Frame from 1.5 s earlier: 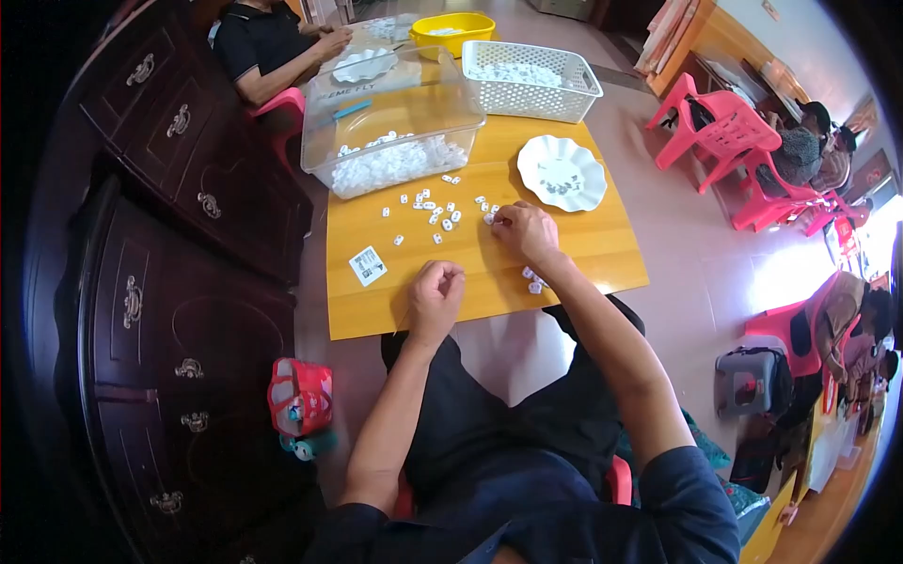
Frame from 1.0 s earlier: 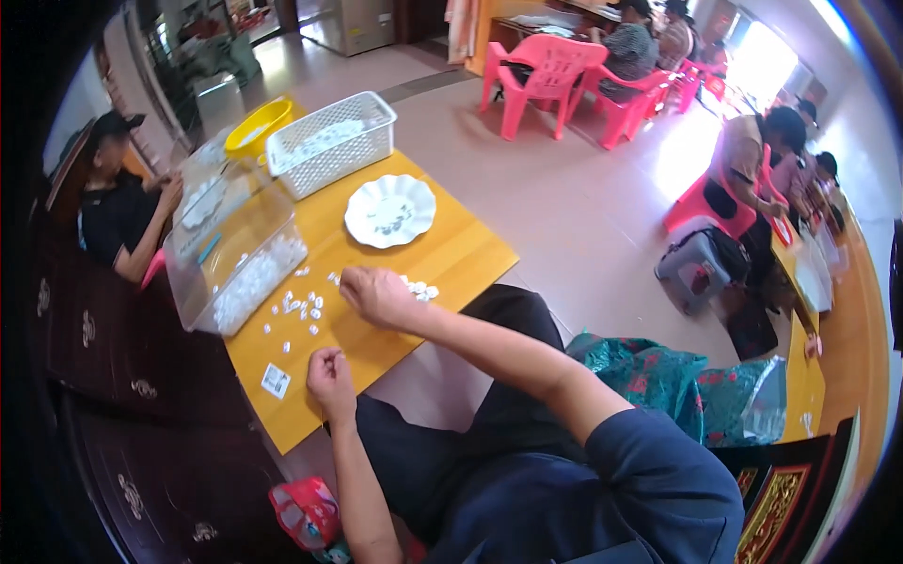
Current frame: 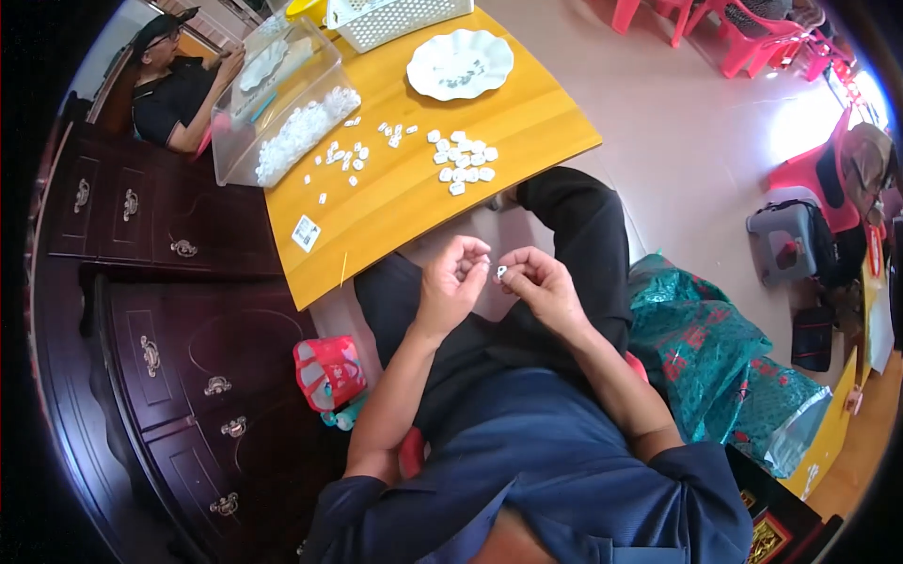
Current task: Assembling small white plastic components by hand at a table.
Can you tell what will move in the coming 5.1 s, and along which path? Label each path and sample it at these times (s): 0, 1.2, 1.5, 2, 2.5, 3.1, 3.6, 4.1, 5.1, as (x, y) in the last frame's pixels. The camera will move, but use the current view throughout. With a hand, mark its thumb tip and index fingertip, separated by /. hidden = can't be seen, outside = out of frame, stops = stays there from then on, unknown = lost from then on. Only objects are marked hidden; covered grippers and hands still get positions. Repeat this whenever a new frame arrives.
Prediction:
left hand: (485, 263)/(485, 251) (493, 273)/(489, 257) (494, 276)/(492, 260) (498, 273)/(499, 262) (371, 198)/(366, 177) (370, 207)/(366, 187) (374, 210)/(373, 208) (471, 270)/(473, 255) (476, 274)/(477, 267)

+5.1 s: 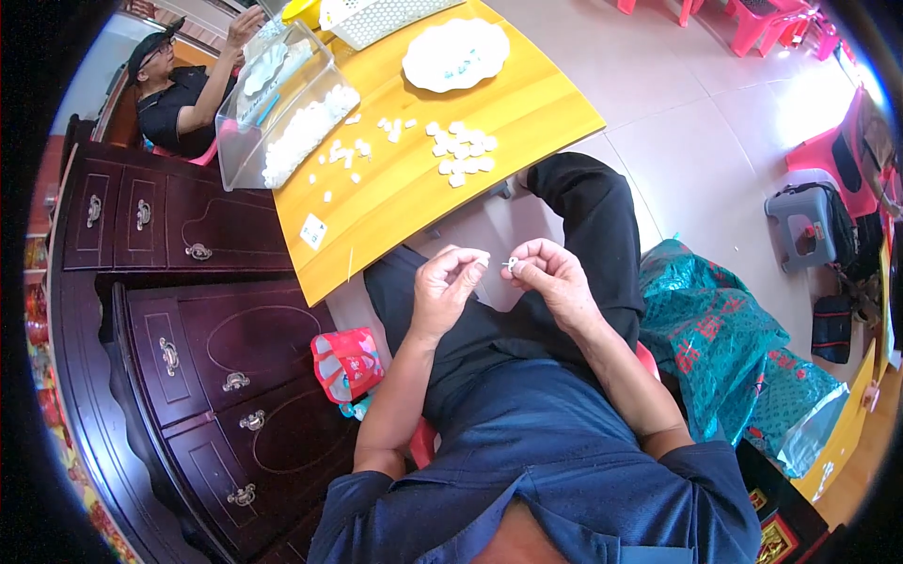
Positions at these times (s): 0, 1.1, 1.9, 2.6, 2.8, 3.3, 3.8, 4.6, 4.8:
small white plastic piece: hidden (510, 268) (510, 268) (505, 269) (506, 265) (508, 270) (501, 266) (426, 205) (418, 188)
small white plastic piece: (484, 261) (494, 266) (495, 266) (500, 269) (503, 266) (505, 270) (498, 266) (425, 205) (416, 189)
left hand: (480, 264)/(482, 257) (495, 270)/(496, 257) (493, 273)/(495, 256) (499, 273)/(505, 258) (512, 284)/(507, 242) (513, 274)/(511, 252) (507, 269)/(507, 253) (441, 208)/(436, 204) (428, 190)/(423, 186)

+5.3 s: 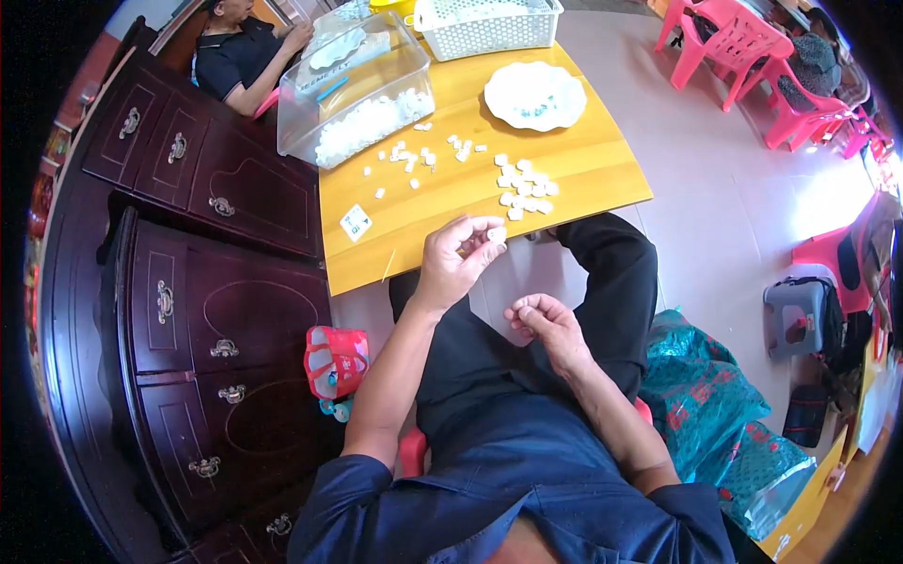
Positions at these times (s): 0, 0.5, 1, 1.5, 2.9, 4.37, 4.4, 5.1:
small white plastic piece: (380, 193) (380, 193) (380, 193) (380, 193) (380, 193) (525, 281) (526, 285) (525, 296)
left hand: (501, 243)/(499, 228) (474, 215)/(470, 208) (443, 188)/(433, 164) (443, 191)/(437, 180) (373, 198)/(373, 189) (504, 277)/(513, 272) (506, 280)/(516, 275) (517, 292)/(525, 268)
right hand: (523, 307)/(516, 309) (523, 311)/(516, 312) (517, 316)/(510, 317) (514, 316)/(507, 318) (514, 319)/(508, 321) (528, 280)/(523, 283) (530, 284)/(524, 285) (529, 295)/(523, 294)

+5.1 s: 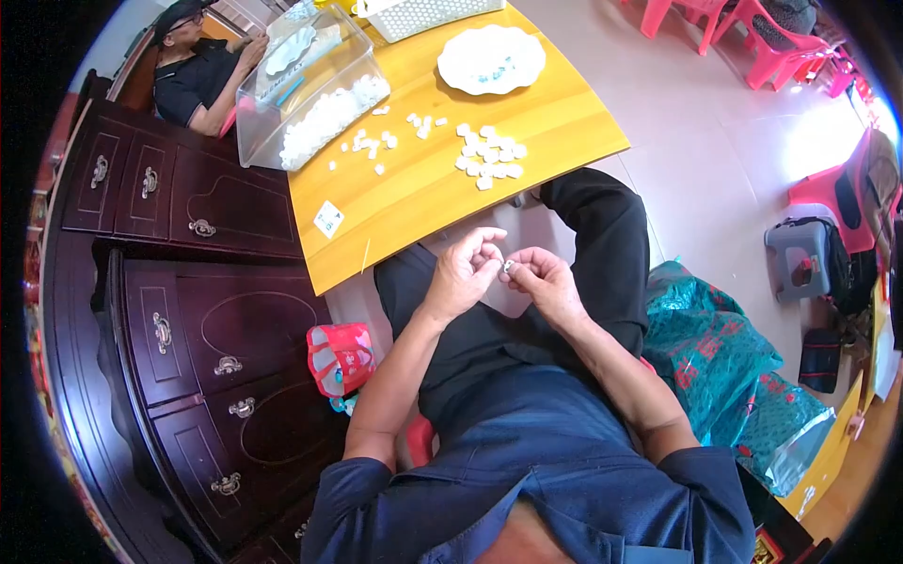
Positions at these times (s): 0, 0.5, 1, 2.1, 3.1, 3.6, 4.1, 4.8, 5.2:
small white plastic piece: hidden hidden hidden hidden (471, 222) (494, 251) (495, 250) (501, 253) (509, 258)
left hand: (498, 262)/(503, 237) (498, 263)/(504, 237) (502, 261)/(508, 241) (431, 180)/(425, 163) (472, 225)/(473, 216) (494, 254)/(497, 244) (492, 257)/(497, 246) (500, 258)/(504, 246) (508, 260)/(513, 248)

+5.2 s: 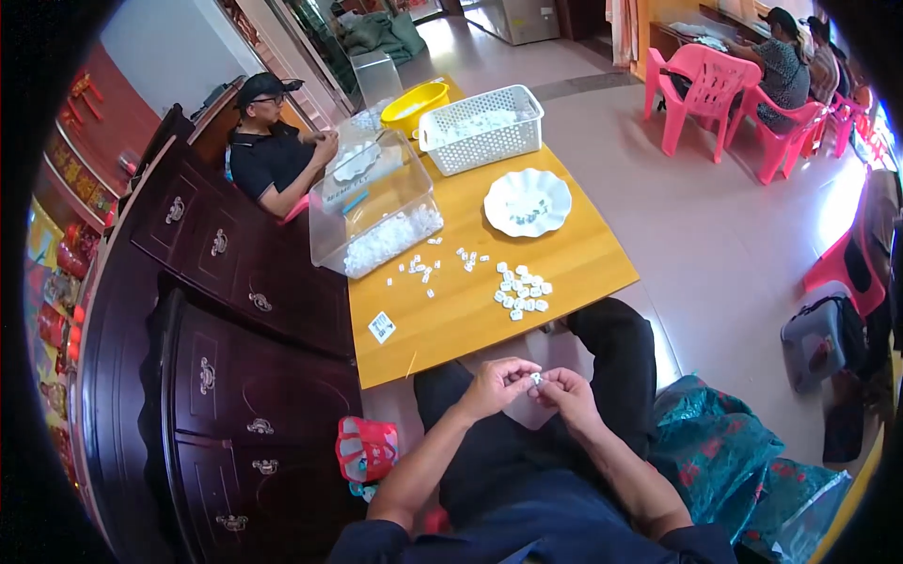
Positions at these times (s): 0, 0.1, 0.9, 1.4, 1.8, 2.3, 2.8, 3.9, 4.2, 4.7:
left hand: (532, 378)/(537, 368) (530, 376)/(536, 367) (525, 382)/(534, 369) (529, 383)/(536, 372) (527, 389)/(536, 373) (539, 387)/(538, 370) (540, 387)/(540, 373) (480, 309)/(478, 294) (445, 302)/(432, 284) (443, 306)/(437, 296)

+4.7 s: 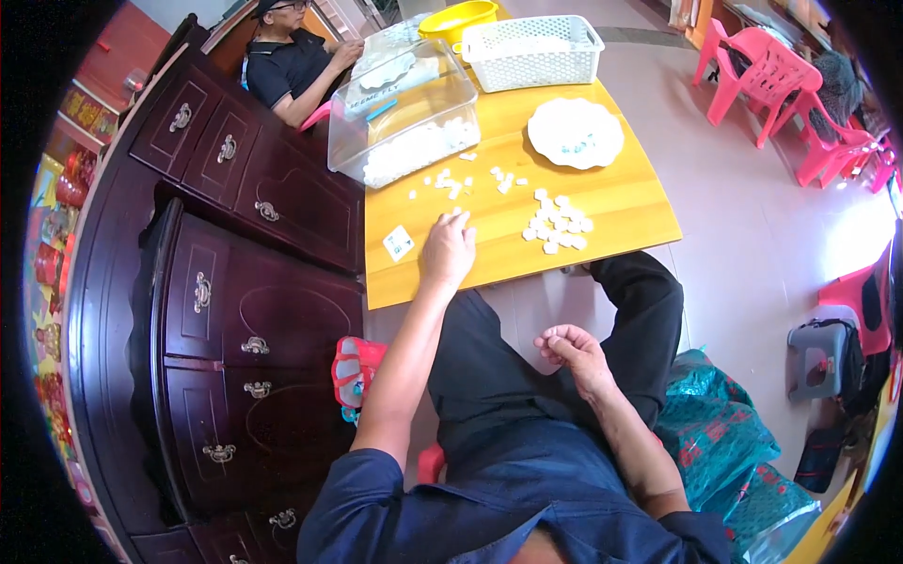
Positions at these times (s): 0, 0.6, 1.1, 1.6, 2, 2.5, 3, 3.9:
small white plastic piece: (457, 210) (457, 210) (469, 239) (482, 272) (494, 301) (520, 317) (545, 332) (546, 331)
left hand: (471, 227)/(466, 216) (478, 251)/(475, 249) (468, 307)/(465, 303) (454, 306)/(452, 305) (480, 302)/(480, 301) (527, 319)/(527, 313) (539, 323)/(540, 312) (541, 322)/(541, 311)
right hand: (553, 338)/(547, 338) (513, 284)/(512, 284) (467, 211)/(466, 207) (473, 229)/(479, 224) (499, 295)/(498, 291) (550, 325)/(544, 329) (553, 330)/(552, 318) (553, 332)/(557, 321)

